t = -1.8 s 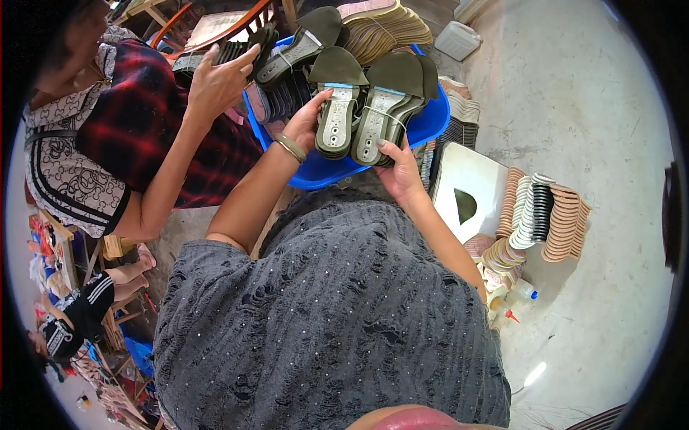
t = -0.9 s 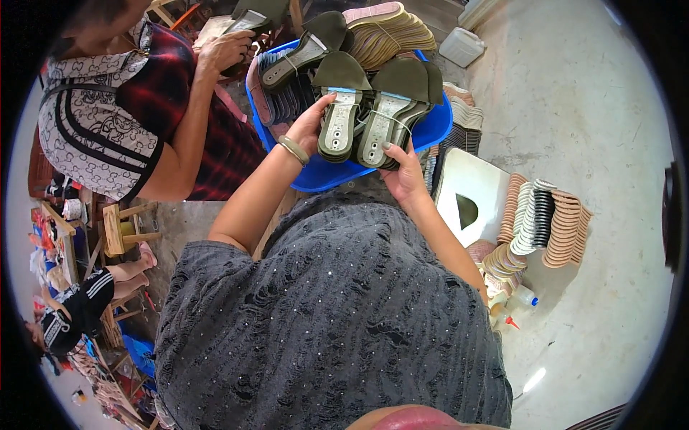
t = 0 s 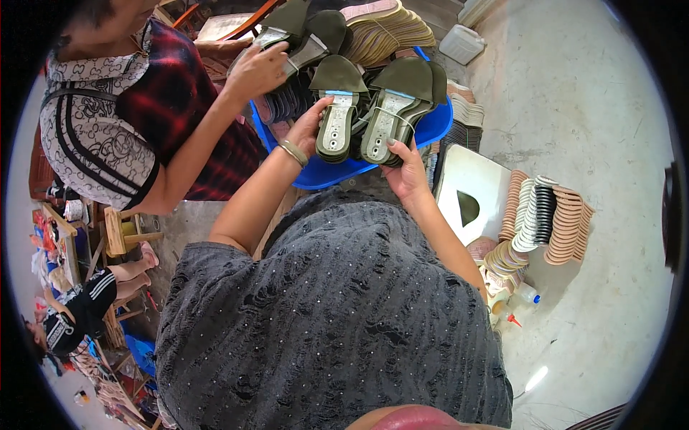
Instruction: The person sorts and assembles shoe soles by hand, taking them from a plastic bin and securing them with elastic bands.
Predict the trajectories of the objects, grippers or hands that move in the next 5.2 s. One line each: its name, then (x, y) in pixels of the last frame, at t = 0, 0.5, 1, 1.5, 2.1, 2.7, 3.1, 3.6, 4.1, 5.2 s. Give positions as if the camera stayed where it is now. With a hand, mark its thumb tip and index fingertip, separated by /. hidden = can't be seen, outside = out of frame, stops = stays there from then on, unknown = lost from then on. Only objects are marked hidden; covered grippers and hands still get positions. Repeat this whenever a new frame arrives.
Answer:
bundle of olive green soles: (337, 110) (336, 103) (337, 103) (275, 102) stops
bundle of olive green soles: (395, 109) (396, 111) (410, 119) (402, 114) (391, 110) (318, 117) (307, 129) (309, 130) (312, 126) (294, 140)
olive green toe piece: (468, 207) (468, 207) (468, 207) (468, 207) (468, 207) (463, 208) (460, 196) (459, 171) stops
bundle of grey-green soles: hidden hidden hidden hidden hidden (398, 138) (398, 138) (398, 138) (398, 138) (366, 135)
elastic band: (392, 114) (393, 117) (407, 124) (398, 120) (392, 134) (310, 141) (303, 151) (304, 152) (311, 149) (296, 167)
left hand: (331, 98)/(345, 105) (339, 81)/(357, 90) (313, 120)/(336, 123) (319, 60)/(352, 66) (389, 125)/(383, 109) (305, 117)/(329, 121) (297, 127)/(319, 130) (299, 128)/(322, 131) (303, 127)/(324, 128) (290, 148)/(306, 149)
right hand: (391, 143)/(396, 119) (390, 146)/(397, 122) (395, 148)/(405, 127) (393, 147)/(403, 125) (372, 154)/(405, 120) (472, 199)/(488, 196) (465, 194)/(469, 195) (464, 177)/(475, 174) (446, 174)/(457, 166) (381, 145)/(374, 138)

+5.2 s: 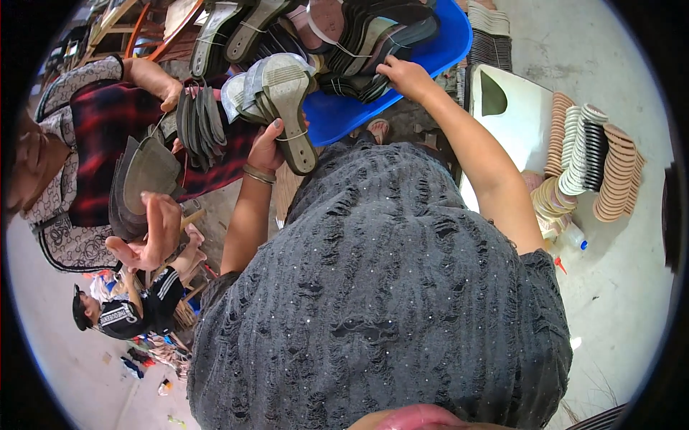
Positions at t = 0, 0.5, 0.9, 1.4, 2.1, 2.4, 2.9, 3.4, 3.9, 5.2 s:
bundle of olive green soles: (280, 107) (280, 98) (287, 92) (391, 86) (445, 177) (477, 156) (479, 183) (483, 187) (482, 183) hidden
bundle of grey-green soles: (355, 84) (341, 109) (366, 87) (369, 81) (374, 73) stops
elastic band: (292, 135) (291, 125) (292, 118) (391, 117) (429, 206) hidden hidden hidden hidden hidden
left hand: (276, 119)/(298, 110) (271, 105)/(297, 99) (272, 94)/(306, 87) (385, 85)/(401, 84) (460, 166)/(462, 172) (484, 158)/(482, 154) (476, 199)/(469, 197) (463, 189)/(457, 188) (469, 193)/(466, 190) (530, 230)/(529, 230)
right hand: (390, 78)/(379, 71) (349, 109)/(338, 89) (393, 75)/(399, 68) (410, 125)/(415, 96) (426, 228)/(427, 227) (452, 250)/(447, 249) (451, 212)/(478, 213) (461, 215)/(481, 216) (462, 213)/(478, 211) (485, 232)/(489, 223)

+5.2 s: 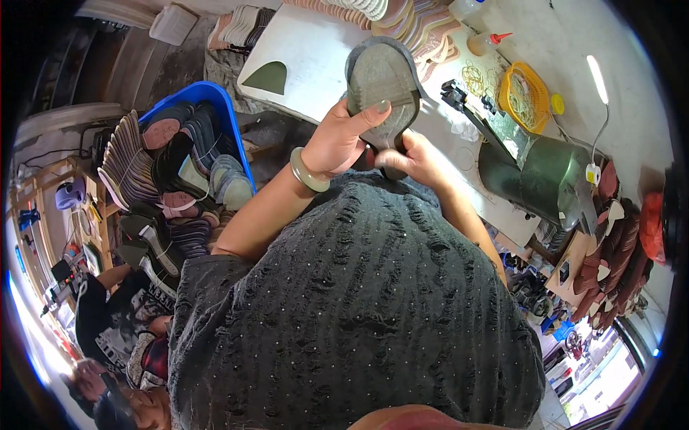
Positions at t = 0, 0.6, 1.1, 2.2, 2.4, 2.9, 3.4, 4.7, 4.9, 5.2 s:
olive sole with grey tread: (383, 99) (358, 87) (353, 91) (380, 103) (408, 120) (446, 126) (426, 138) (418, 156) (407, 156) (410, 132)
left hand: (380, 100)/(397, 92) (364, 112)/(368, 105) (356, 105)/(362, 88) (386, 109)/(390, 99) (409, 127)/(410, 115) (438, 120)/(438, 109) (410, 51)/(370, 44) (425, 148)/(422, 140) (413, 144)/(413, 141) (416, 99)/(417, 115)
right hand: (381, 152)/(382, 138) (383, 42)/(366, 37) (393, 74)/(382, 80) (403, 98)/(411, 71) (433, 129)/(427, 109) (454, 146)/(441, 156) (451, 175)/(438, 177) (451, 174)/(435, 182) (436, 172)/(425, 178) (439, 151)/(425, 158)

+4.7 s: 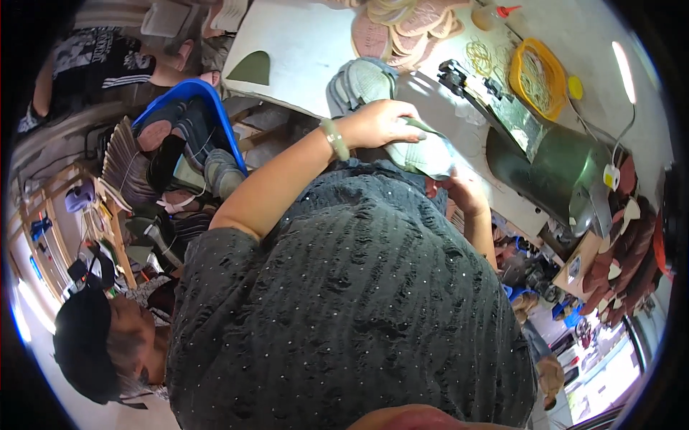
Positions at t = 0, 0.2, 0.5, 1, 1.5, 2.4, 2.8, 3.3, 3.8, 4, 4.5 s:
olive sole with grey tread: (415, 148) (411, 145) (426, 124) (452, 120) (501, 102) (514, 80) (498, 81) (482, 96) (489, 109) (482, 106) (293, 49)
left hand: (421, 141)/(420, 130) (408, 135)/(410, 130) (409, 85)/(413, 102) (424, 86)/(421, 92) (461, 86)/(476, 68) (481, 71)/(487, 69) (460, 65)/(462, 59) (457, 74)/(455, 55) (465, 79)/(449, 56) (456, 69)/(445, 55) (272, 29)/(273, 31)
right hand: (451, 169)/(434, 176) (435, 165)/(423, 171) (438, 144)/(423, 149) (442, 142)/(429, 150) (459, 116)/(441, 116) (469, 95)/(453, 97) (476, 90)/(459, 96) (452, 101)/(440, 99) (439, 113)/(437, 109) (436, 108)/(433, 99) (385, 126)/(401, 97)

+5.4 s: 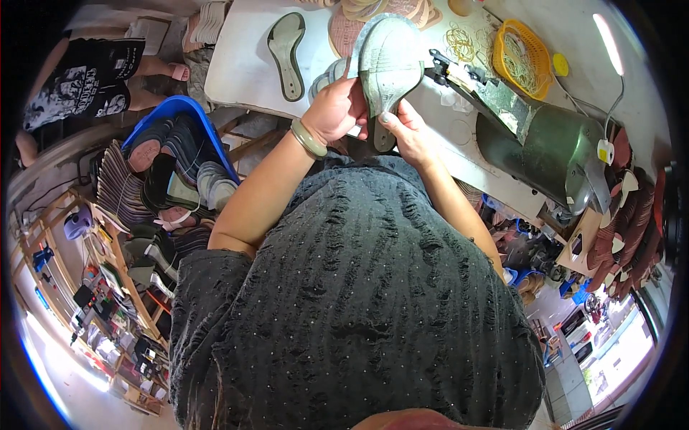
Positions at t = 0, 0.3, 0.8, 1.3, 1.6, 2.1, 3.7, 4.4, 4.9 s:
olive sole with grey tread: (388, 75) (386, 77) (345, 90) (381, 66) (414, 80) (456, 110) (433, 81) (465, 88) (469, 62)
left hand: (344, 58)/(387, 75) (334, 56)/(385, 70) (328, 56)/(367, 48) (317, 53)/(368, 50) (364, 51)/(410, 73) (439, 100)/(444, 157) (409, 84)/(418, 78) (451, 77)/(460, 59) (461, 60)/(467, 57)
right hand: (381, 116)/(371, 101) (377, 121)/(369, 101) (406, 117)/(385, 83) (391, 110)/(385, 84) (393, 115)/(379, 111) (432, 165)/(419, 152) (430, 104)/(443, 82) (435, 105)/(417, 109) (446, 86)/(428, 88)

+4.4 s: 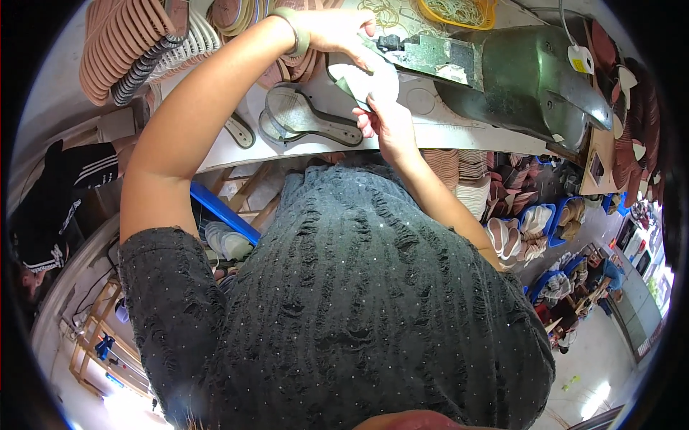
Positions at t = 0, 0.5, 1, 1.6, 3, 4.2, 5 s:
bundle of olive green soles: (305, 116) (305, 116) (305, 116) (305, 116) (303, 117) hidden (332, 161)
olive sole with grey tread: (366, 77) (350, 50) (327, 52) (351, 83) (210, 121) stops
olive sole with grey tread: hidden hidden hidden hidden (306, 91) (300, 90) (284, 97)
left hand: (367, 62)/(371, 35) (362, 41)/(375, 30) (353, 37)/(366, 30) (355, 57)/(347, 35) (294, 128)/(263, 109) (260, 95)/(299, 75) (278, 110)/(288, 84)
right hand: (368, 97)/(355, 107) (368, 72)/(353, 82) (369, 55)/(355, 76) (338, 113)/(345, 104) (328, 117)/(331, 92) (314, 135)/(301, 104) (342, 70)/(330, 55)

